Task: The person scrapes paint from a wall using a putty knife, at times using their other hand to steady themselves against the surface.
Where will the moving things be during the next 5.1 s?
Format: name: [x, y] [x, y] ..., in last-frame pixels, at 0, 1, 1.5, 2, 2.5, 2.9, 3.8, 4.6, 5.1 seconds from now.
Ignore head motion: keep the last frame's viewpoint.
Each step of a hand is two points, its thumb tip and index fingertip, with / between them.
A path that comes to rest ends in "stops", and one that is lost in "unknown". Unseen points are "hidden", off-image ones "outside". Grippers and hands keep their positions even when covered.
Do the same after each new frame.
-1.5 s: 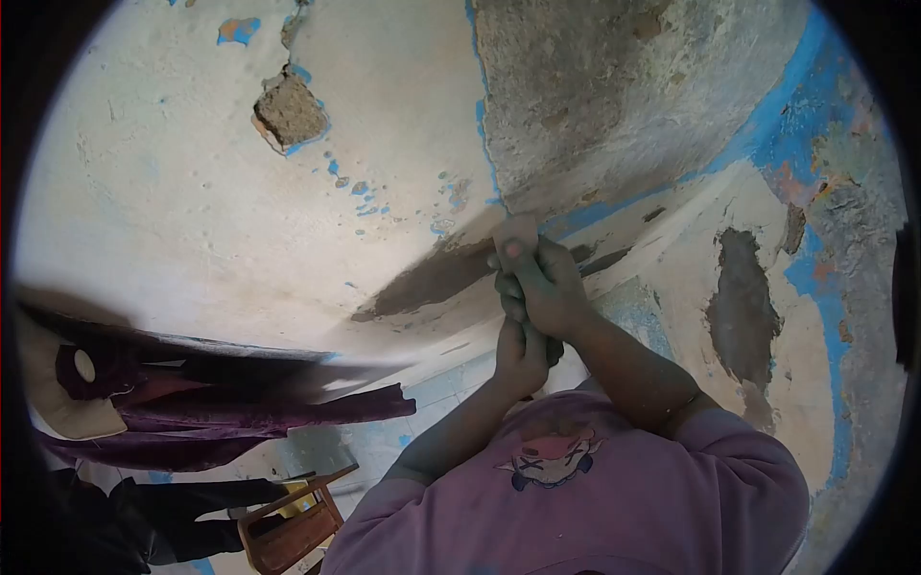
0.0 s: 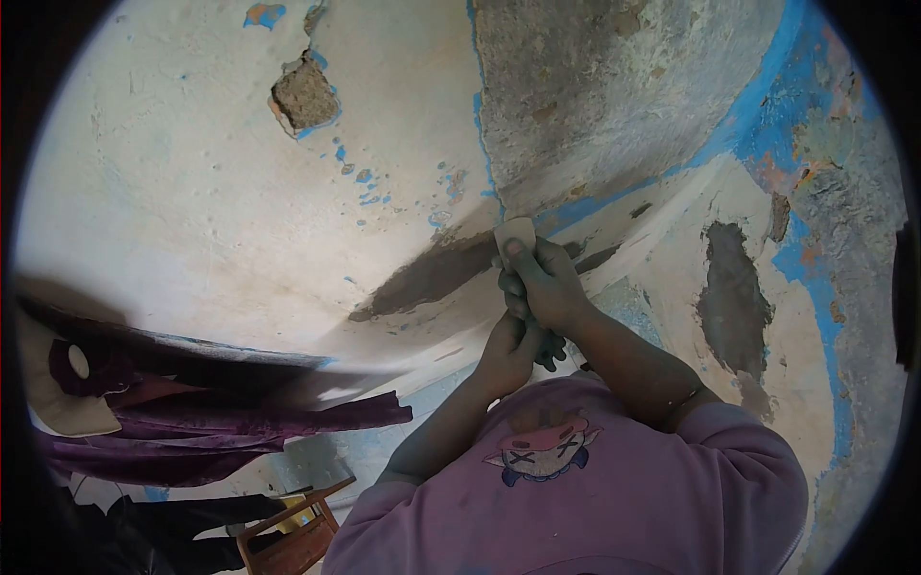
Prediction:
putty knife with green handle: [525, 280] [520, 276] [526, 274] [528, 281] [521, 280] [554, 269] hidden hidden hidden
left hand: [538, 310]/[549, 317] [534, 310]/[545, 315] [541, 309]/[547, 307] [545, 324]/[548, 312] [543, 322]/[544, 309] [566, 330]/[553, 277] unknown
right hand: [505, 235]/[497, 263] [500, 232]/[490, 264] [503, 225]/[496, 255] [506, 238]/[499, 267] [505, 243]/[493, 249] [538, 299]/[530, 275] unknown

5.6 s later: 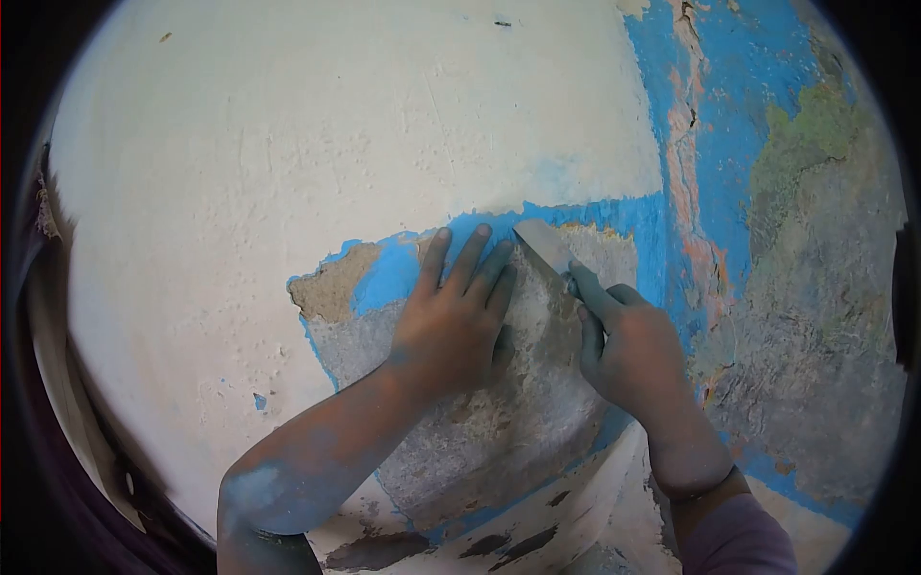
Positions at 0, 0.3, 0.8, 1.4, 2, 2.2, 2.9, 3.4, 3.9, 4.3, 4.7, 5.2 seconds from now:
putty knife with green handle: [571, 275] [562, 271] [547, 240] [544, 268] [530, 254] [533, 264] [522, 236] [517, 258] [520, 292] [519, 288] [521, 290] [527, 278]
left hand: [500, 332]/[504, 274] [503, 333]/[509, 274] [503, 329]/[505, 273] [490, 322]/[492, 264] [486, 322]/[494, 273] [489, 326]/[493, 278] [495, 323]/[495, 266] [498, 322]/[496, 277] [493, 312]/[485, 299] [491, 309]/[483, 305] [487, 309]/[481, 303] [493, 330]/[487, 296]
right hand: [585, 320]/[579, 264] [570, 316]/[566, 264] [565, 293]/[553, 236] [558, 317]/[551, 258] [541, 295]/[536, 240] [548, 311]/[546, 255] [538, 287]/[536, 229] [527, 309]/[526, 249] [532, 335]/[531, 281] [527, 330]/[529, 276] [527, 331]/[531, 273] [529, 314]/[536, 259]

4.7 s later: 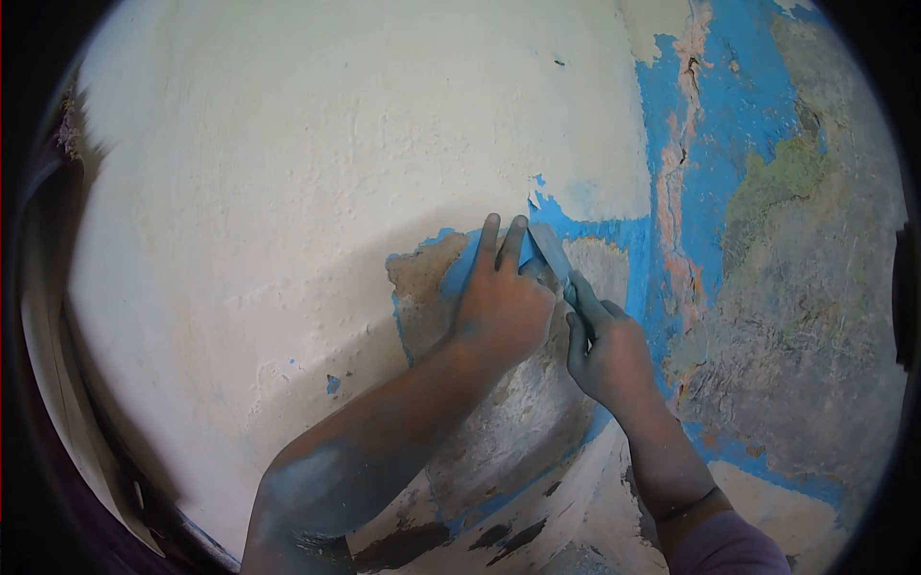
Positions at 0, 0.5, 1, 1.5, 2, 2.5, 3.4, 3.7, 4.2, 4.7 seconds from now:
putty knife with green handle: [568, 285] [572, 276] [597, 271] [605, 256] [596, 280] [600, 266] [604, 276] [601, 264] [603, 281] [598, 280]
left hand: [540, 300]/[527, 296] [537, 319]/[527, 291] [556, 324]/[565, 266] [565, 335]/[573, 270] [546, 329]/[569, 265] [546, 321]/[579, 255] [542, 300]/[560, 259] [548, 294]/[560, 252] [551, 288]/[549, 255] [556, 297]/[556, 261]
right hand: [573, 317]/[576, 272] [575, 304]/[579, 262] [604, 302]/[602, 265] [612, 291]/[608, 254] [601, 312]/[600, 275] [612, 294]/[606, 261] [612, 302]/[609, 267] [613, 291]/[608, 256] [610, 301]/[606, 269] [605, 308]/[602, 272]

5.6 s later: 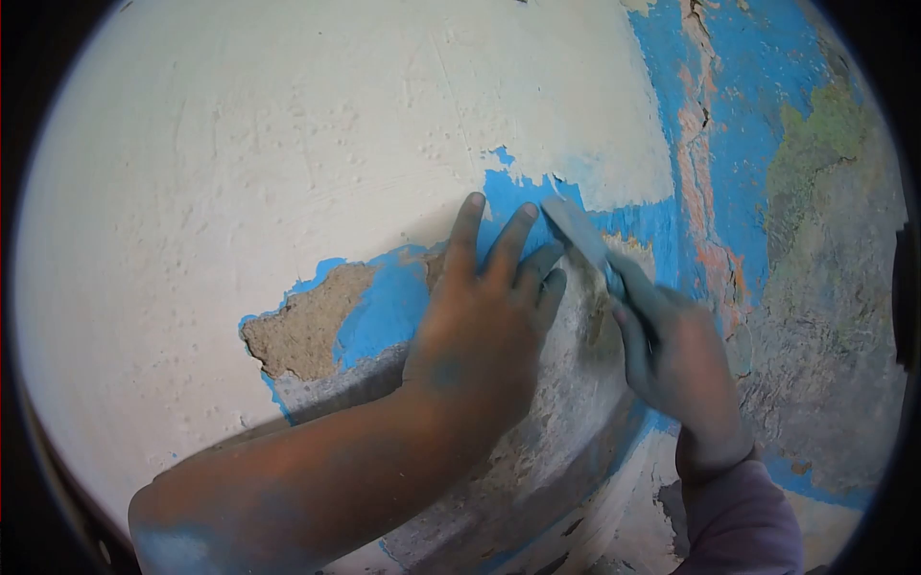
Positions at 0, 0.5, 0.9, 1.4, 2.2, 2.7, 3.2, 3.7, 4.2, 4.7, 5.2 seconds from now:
putty knife with green handle: [607, 267] [611, 251] [599, 227] [601, 222] [609, 216] [580, 216] [617, 266] [572, 257] [575, 268] [582, 236] [633, 264]
left hand: [525, 346]/[543, 277] [532, 360]/[557, 275] [529, 356]/[555, 268] [529, 329]/[551, 264] [526, 354]/[552, 260] [525, 334]/[544, 265] [519, 333]/[534, 252] [522, 349]/[541, 258] [509, 350]/[535, 264] [522, 353]/[547, 271] [558, 328]/[575, 228]
right hand: [622, 320]/[614, 264] [633, 298]/[620, 237] [612, 264]/[598, 213] [612, 249]/[600, 204] [617, 242]/[605, 198] [585, 255]/[572, 198] [625, 293]/[622, 241] [585, 304]/[584, 229] [592, 324]/[578, 247] [588, 283]/[592, 220] [641, 301]/[638, 247]

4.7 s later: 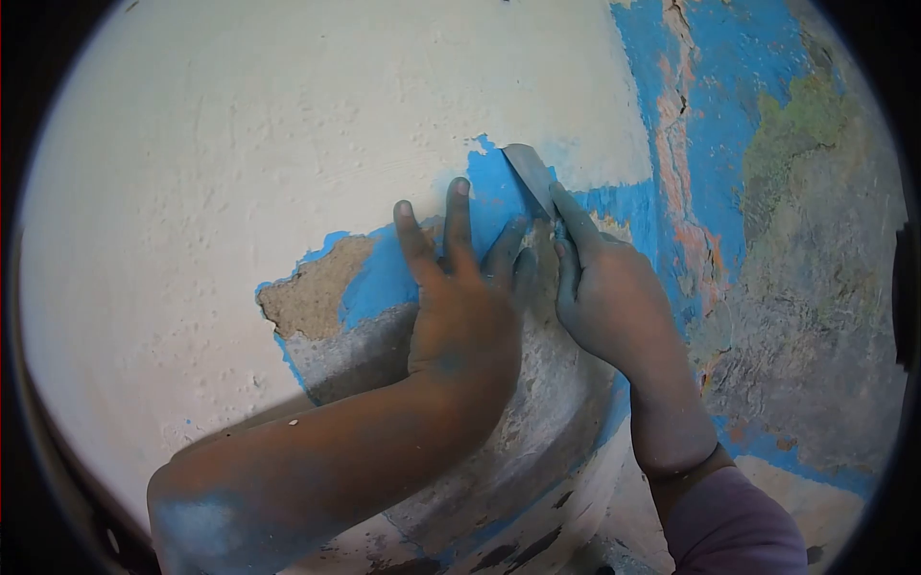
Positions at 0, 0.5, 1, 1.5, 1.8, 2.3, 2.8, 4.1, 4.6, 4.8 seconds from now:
putty knife with green handle: [557, 211] [608, 238] [603, 239] [593, 214] [597, 226] [601, 211] [599, 246] [597, 216] [605, 237] [600, 207]
left hand: [504, 318]/[526, 243] [538, 296]/[551, 205] [536, 271]/[553, 179] [512, 267]/[529, 176] [509, 268]/[525, 180] [525, 273]/[535, 190] [524, 263]/[526, 185] [531, 274]/[524, 194] [533, 276]/[527, 194] [537, 279]/[532, 198]
right hand: [563, 253]/[566, 197] [616, 272]/[612, 223] [622, 280]/[605, 224] [614, 250]/[596, 196] [617, 265]/[599, 208] [616, 250]/[606, 199] [611, 276]/[599, 227] [609, 248]/[600, 203] [619, 260]/[610, 221] [617, 240]/[603, 198]

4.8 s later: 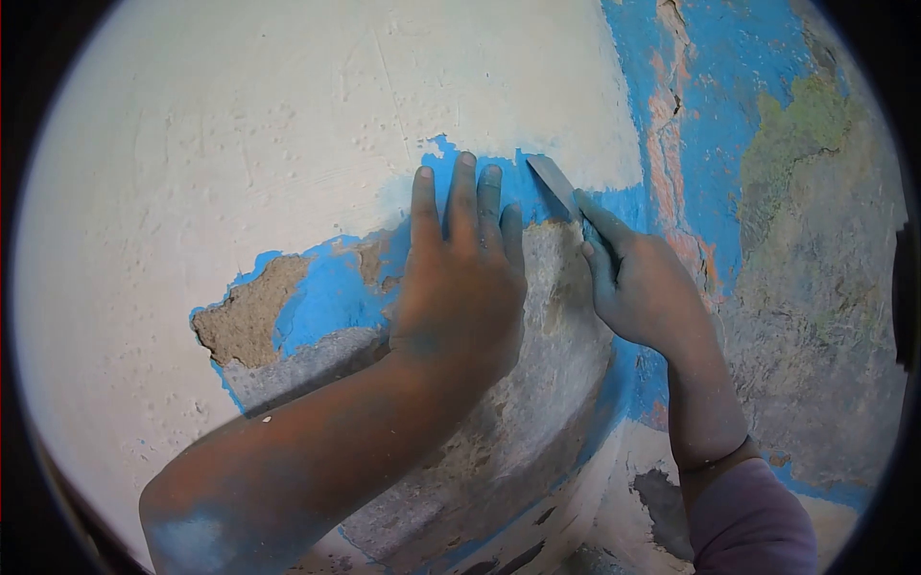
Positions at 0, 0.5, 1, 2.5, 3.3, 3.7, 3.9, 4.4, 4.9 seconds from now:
putty knife with green handle: [580, 216] [583, 244] [578, 216] [587, 222] [593, 237] [596, 237] [597, 244] [601, 246] [600, 266]
right hand: [598, 254]/[584, 205] [608, 279]/[595, 234] [598, 258]/[588, 210] [600, 259]/[596, 215] [608, 272]/[601, 223] [608, 267]/[602, 218] [617, 282]/[606, 231] [617, 284]/[606, 235] [619, 299]/[603, 245]

